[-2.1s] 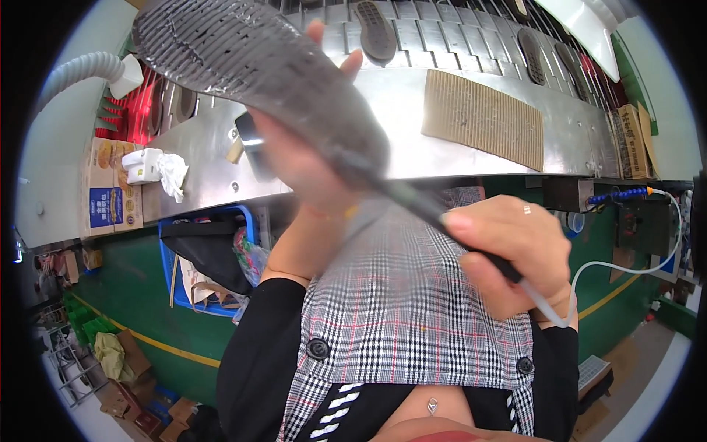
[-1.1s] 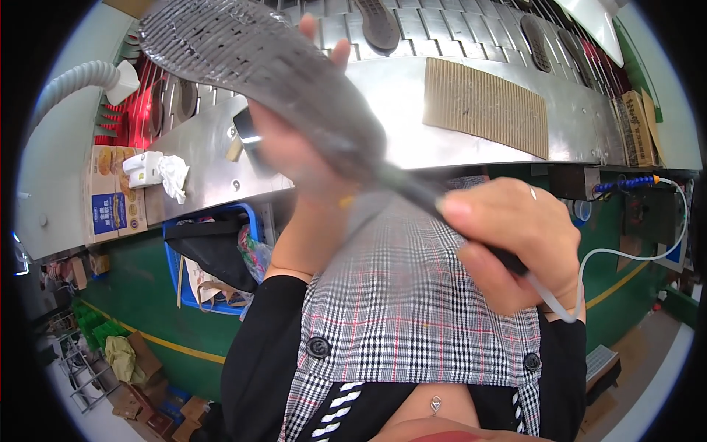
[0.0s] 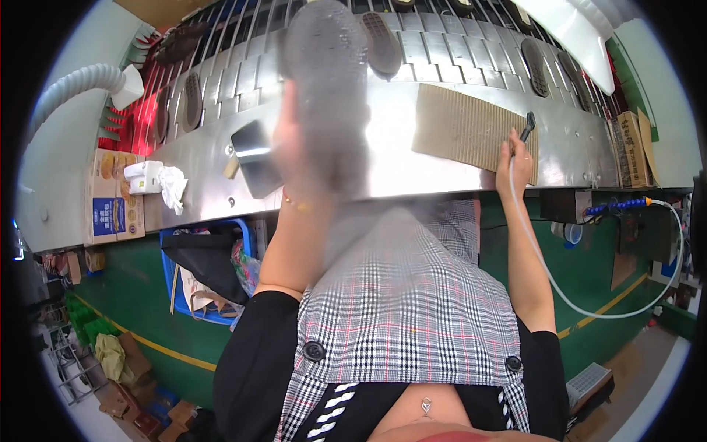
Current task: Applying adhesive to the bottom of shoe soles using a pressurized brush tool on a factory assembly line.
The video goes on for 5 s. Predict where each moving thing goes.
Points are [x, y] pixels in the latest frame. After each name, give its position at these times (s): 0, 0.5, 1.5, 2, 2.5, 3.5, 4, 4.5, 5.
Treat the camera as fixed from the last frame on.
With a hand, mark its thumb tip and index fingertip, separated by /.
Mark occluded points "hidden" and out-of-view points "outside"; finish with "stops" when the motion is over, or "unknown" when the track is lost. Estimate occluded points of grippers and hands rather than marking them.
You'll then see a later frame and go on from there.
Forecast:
black adhesive brush with hose: [525, 133] [524, 137] [486, 123] [425, 184] [407, 223] [410, 210] [434, 239] [440, 233] [461, 217]
dark brown shoe sole: [329, 99] [469, 35] [494, 57] stops
dark brown shoe sole: [381, 44] [381, 44] [314, 129] [340, 121] [310, 105] [318, 108] [343, 122] [355, 132] [362, 138]
left hand: [286, 90]/[324, 71] [415, 27]/[433, 28] [277, 109]/[317, 76] [311, 120]/[340, 82] [282, 119]/[300, 68] [255, 104]/[315, 63] [293, 96]/[362, 83] [321, 99]/[386, 85] [332, 101]/[402, 99]
right hand: [505, 144]/[510, 132] [496, 157]/[506, 146] [475, 148]/[477, 129] [428, 217]/[420, 166] [414, 243]/[404, 207] [431, 240]/[412, 212] [450, 262]/[427, 244] [465, 256]/[442, 243] [487, 241]/[466, 221]

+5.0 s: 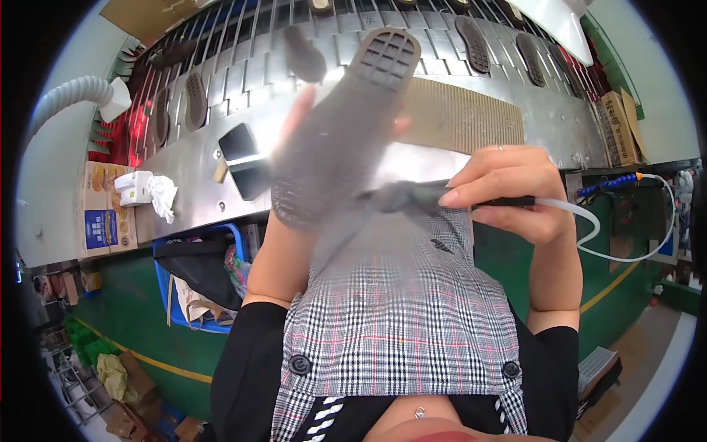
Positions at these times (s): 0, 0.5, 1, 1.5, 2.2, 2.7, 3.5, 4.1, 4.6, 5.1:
black adhesive brush with hose: [447, 197] [486, 109] [443, 125] [409, 126] [411, 156] [403, 190] [396, 213] [403, 209] [400, 240] [412, 239]
dark brown shoe sole: [345, 127] [348, 141] [345, 134] [339, 112] [322, 110] [292, 108] [292, 104] [311, 115] [324, 127] [336, 129]
left hand: [313, 91]/[383, 86] [392, 153]/[388, 120] [337, 138]/[361, 124] [389, 148]/[365, 89] [315, 121]/[359, 88] [281, 123]/[298, 70] [278, 118]/[297, 66] [290, 106]/[320, 73] [293, 104]/[327, 70] [290, 105]/[340, 76]
right hand: [478, 220]/[454, 199] [532, 123]/[489, 90] [478, 123]/[442, 115] [422, 134]/[406, 113] [420, 170]/[404, 138] [410, 206]/[398, 170] [403, 230]/[398, 190] [411, 229]/[401, 196] [417, 262]/[402, 237] [436, 260]/[413, 241]

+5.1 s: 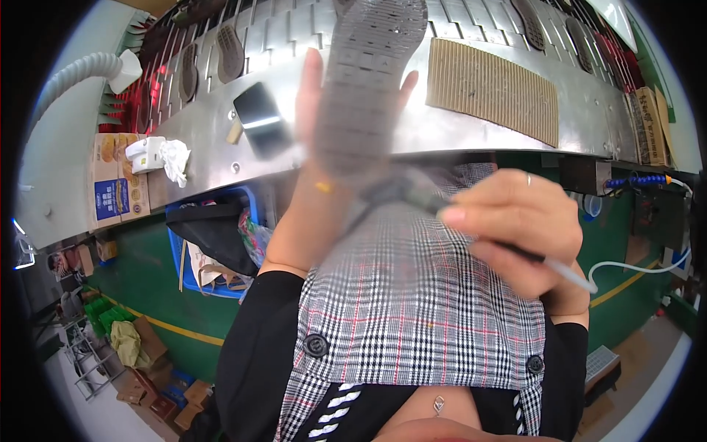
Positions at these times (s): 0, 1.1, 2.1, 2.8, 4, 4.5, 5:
black adhesive brush with hose: [447, 212] [498, 164] [564, 91] [545, 100] [500, 73] [560, 84] [500, 73]
dark brown shoe sole: [362, 86] [401, 95] [388, 85] [439, 75] [446, 94] [392, 78] [245, 120]
left hand: [311, 59]/[369, 30] [302, 56]/[411, 45] [311, 78]/[375, 68] [381, 97]/[454, 68] [396, 105]/[436, 81] [334, 64]/[414, 49] [335, 71]/[389, 31]
right hand: [471, 240]/[450, 216] [532, 214]/[511, 180] [608, 141]/[589, 95] [501, 165]/[514, 145] [459, 145]/[463, 129] [487, 147]/[515, 132] [426, 165]/[459, 108]

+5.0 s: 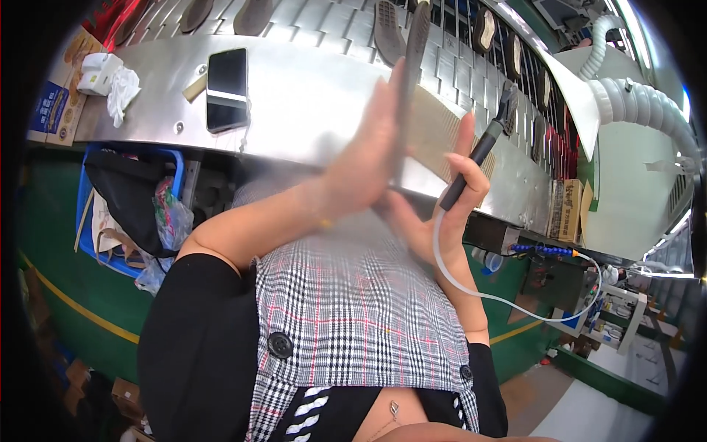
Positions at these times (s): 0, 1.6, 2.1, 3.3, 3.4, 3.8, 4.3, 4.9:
black adhesive brush with hose: [486, 144] [477, 114] [466, 169] [474, 140] [468, 142] [454, 196] [448, 205] [422, 236]
dark brown shoe sole: [407, 99] [420, 135] [520, 84] [508, 100] stops
dark brown shoe sole: [389, 33] [389, 33] [389, 33] [341, 119] [366, 110] [410, 100] [391, 74] [377, 60]
left hand: [374, 82]/[411, 68] [364, 118]/[407, 120] [479, 63]/[483, 75] [316, 98]/[361, 97] [336, 87]/[383, 89] [392, 103]/[421, 79] [362, 70]/[409, 38] [324, 30]/[398, 7]
right hand: [387, 193]/[444, 157] [449, 131]/[466, 112] [442, 175]/[456, 167] [450, 159]/[460, 142] [463, 164]/[484, 137] [440, 213]/[466, 185] [428, 239]/[452, 208] [422, 255]/[436, 226]

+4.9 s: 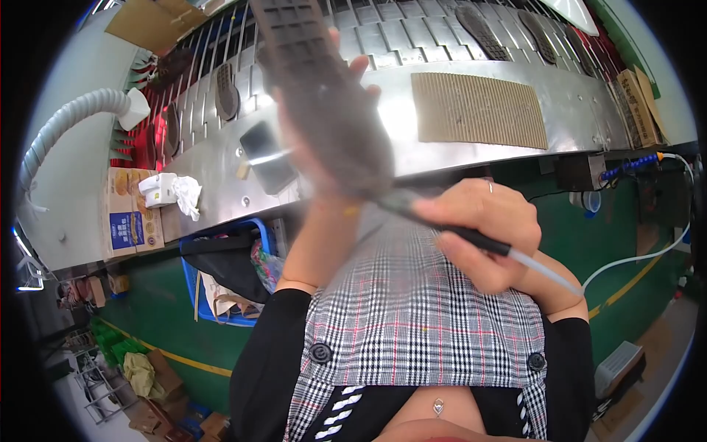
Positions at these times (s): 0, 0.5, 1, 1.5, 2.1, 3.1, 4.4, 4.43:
black adhesive brush with hose: [425, 215] [415, 227] [431, 200] [459, 188] [503, 151] [438, 134] [406, 233] [409, 226]
dark brown shoe sole: [323, 88] [330, 101] [355, 115] [372, 129] [367, 134] [374, 89] [267, 101] [265, 102]
left hand: [271, 96]/[299, 42] [281, 87]/[322, 48] [316, 89]/[375, 75] [311, 95]/[384, 88] [375, 149]/[397, 110] [361, 107]/[374, 69] [239, 139]/[246, 83] [237, 137]/[245, 86]
right hand: [440, 233]/[430, 201] [440, 248]/[422, 220] [463, 229]/[441, 206] [496, 217]/[475, 191] [542, 196]/[517, 157] [442, 153]/[440, 121] [422, 246]/[416, 210] [423, 256]/[415, 221]

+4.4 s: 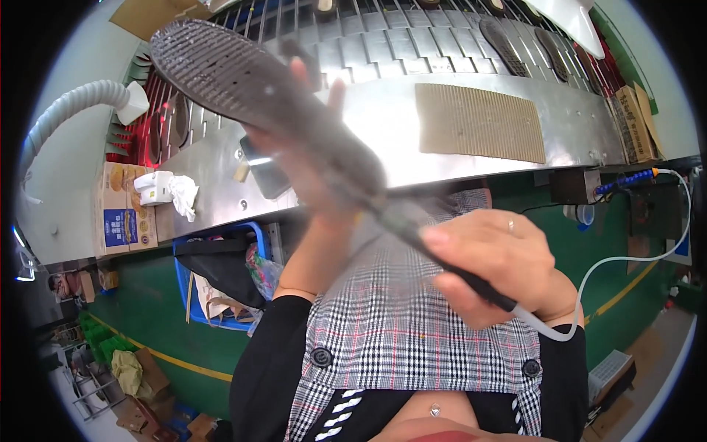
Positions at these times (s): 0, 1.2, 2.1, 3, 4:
black adhesive brush with hose: [422, 241] [413, 237] [452, 188] [503, 150] [515, 134]
dark brown shoe sole: [274, 105] [337, 116] [374, 128] [389, 125] [418, 109]
left hand: [243, 139]/[254, 86] [353, 113]/[356, 90] [301, 106]/[384, 90] [279, 118]/[366, 93] [372, 78]/[424, 78]
right hand: [432, 270]/[430, 237] [435, 267]/[412, 245] [477, 229]/[461, 196] [518, 195]/[505, 159] [505, 135]/[505, 123]

